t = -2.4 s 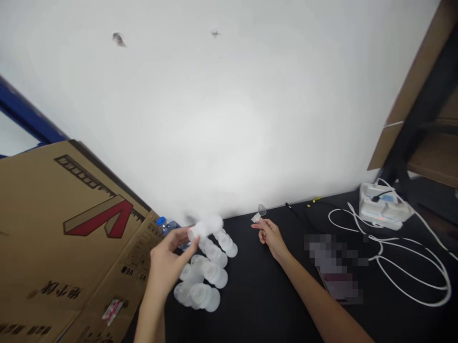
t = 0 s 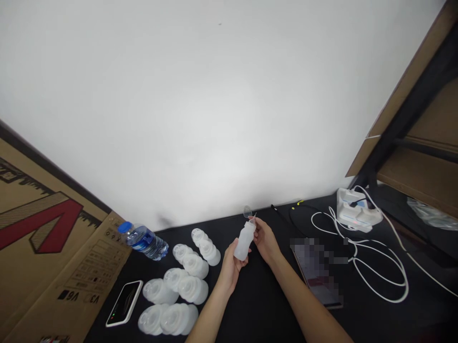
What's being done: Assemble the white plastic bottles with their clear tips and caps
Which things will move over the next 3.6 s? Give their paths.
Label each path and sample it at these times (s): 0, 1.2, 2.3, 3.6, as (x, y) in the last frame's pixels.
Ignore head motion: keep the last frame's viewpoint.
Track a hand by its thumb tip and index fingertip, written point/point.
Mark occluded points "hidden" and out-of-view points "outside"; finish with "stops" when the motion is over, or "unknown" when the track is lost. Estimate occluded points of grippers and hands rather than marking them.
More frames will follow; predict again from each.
clear nozzle tip: (253, 220) (250, 224) hidden (237, 230)
left hand: (238, 237)/(243, 242) (235, 237)/(240, 243) (236, 237)/(242, 243) (249, 246)/(246, 250)

